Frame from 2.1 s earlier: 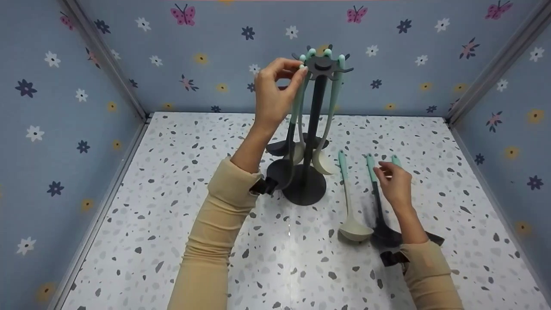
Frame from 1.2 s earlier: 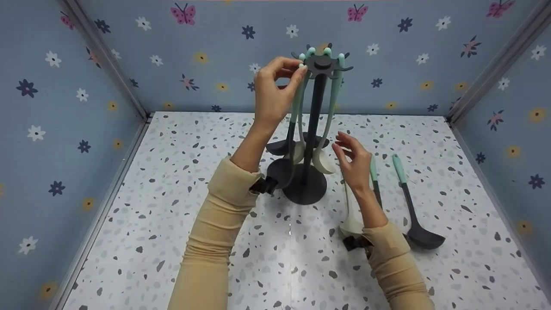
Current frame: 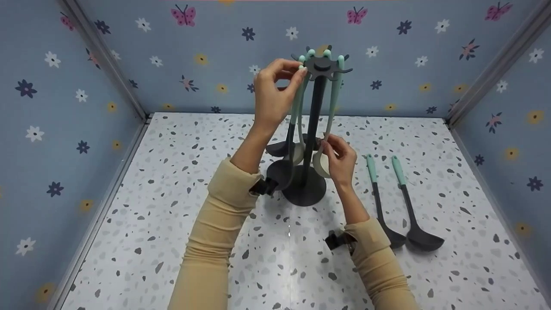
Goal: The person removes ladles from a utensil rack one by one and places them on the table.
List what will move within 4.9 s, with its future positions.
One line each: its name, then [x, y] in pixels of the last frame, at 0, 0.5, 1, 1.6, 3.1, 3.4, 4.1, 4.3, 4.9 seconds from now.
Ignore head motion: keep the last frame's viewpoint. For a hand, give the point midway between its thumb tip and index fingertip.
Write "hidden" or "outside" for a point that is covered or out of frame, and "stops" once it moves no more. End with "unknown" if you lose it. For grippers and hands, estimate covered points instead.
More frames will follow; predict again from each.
cream ladle with mint handle: [331, 121] [333, 121] [340, 118] [364, 114] [433, 151] [437, 161] [439, 182] [439, 187] [436, 198]
right hand: [318, 136] [321, 135] [329, 132] [353, 129] [428, 161] [432, 170] [434, 192] [436, 198] [437, 209]

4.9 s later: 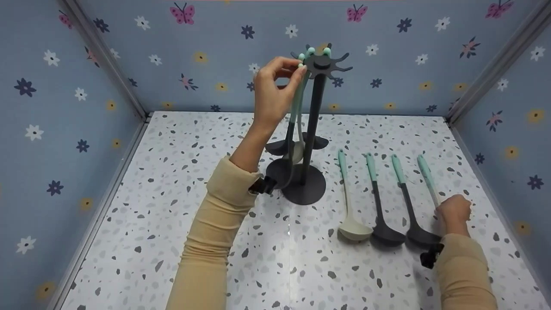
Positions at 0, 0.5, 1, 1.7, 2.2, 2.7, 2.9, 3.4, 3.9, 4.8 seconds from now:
right hand: [437, 208] [435, 208] [433, 199] [412, 166] [389, 143] [377, 100] [368, 83] [337, 67] [328, 68] [329, 70]

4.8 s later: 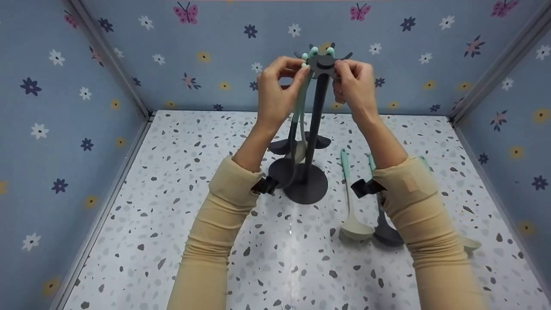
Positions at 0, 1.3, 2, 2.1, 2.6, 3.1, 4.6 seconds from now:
black ladle with mint handle: [294, 127] [294, 127] [294, 127] [292, 127] [292, 127] [292, 128] [264, 143]
left hand: [302, 64] [287, 85] [286, 129] [287, 133] [288, 144] [287, 148] [262, 160]

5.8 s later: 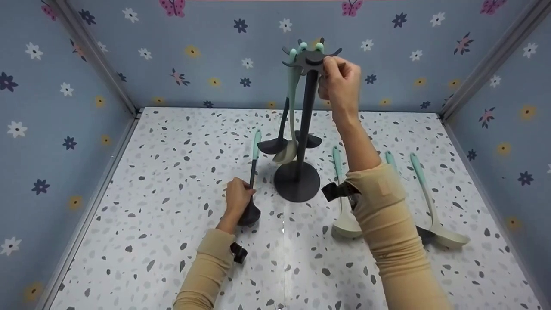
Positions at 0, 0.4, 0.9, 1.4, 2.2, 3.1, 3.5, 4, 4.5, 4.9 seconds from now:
left hand: [246, 184] [245, 188] [245, 189] [246, 190] [263, 166] [284, 132] [288, 126] [287, 129] stops

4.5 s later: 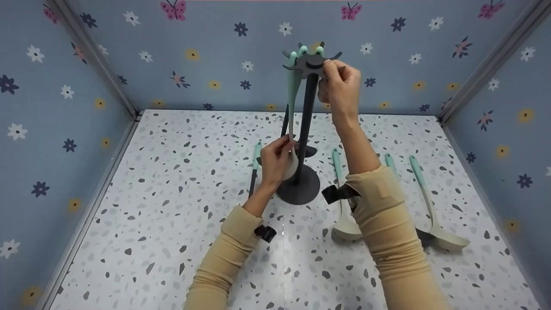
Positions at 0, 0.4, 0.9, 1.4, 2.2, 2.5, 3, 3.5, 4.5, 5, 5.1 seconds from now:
cream ladle with mint handle: [291, 116] [289, 117] [283, 113] [261, 121] [229, 145] [228, 156] [228, 170] [229, 178] [230, 182] [233, 182] [227, 190]
left hand: [287, 135] [288, 135] [285, 133] [262, 138] [223, 154] [220, 162] [218, 175] [218, 183] [216, 183] [218, 181] [218, 178]

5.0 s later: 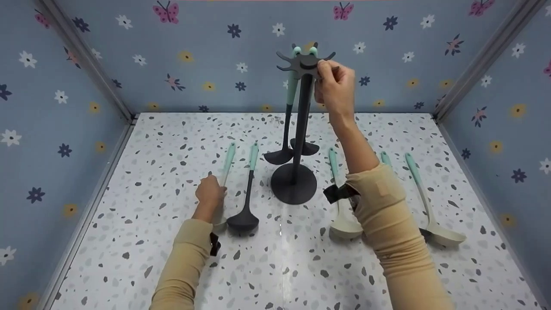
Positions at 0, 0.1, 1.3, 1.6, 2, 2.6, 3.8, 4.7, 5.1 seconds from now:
left hand: [214, 183] [215, 180] [246, 101] [257, 71] [271, 45] [279, 51] [287, 63] [301, 72] [305, 75]
right hand: [314, 69] [314, 69] [325, 63] [327, 64] [326, 65] [323, 65] [326, 50] [315, 40] [316, 41]

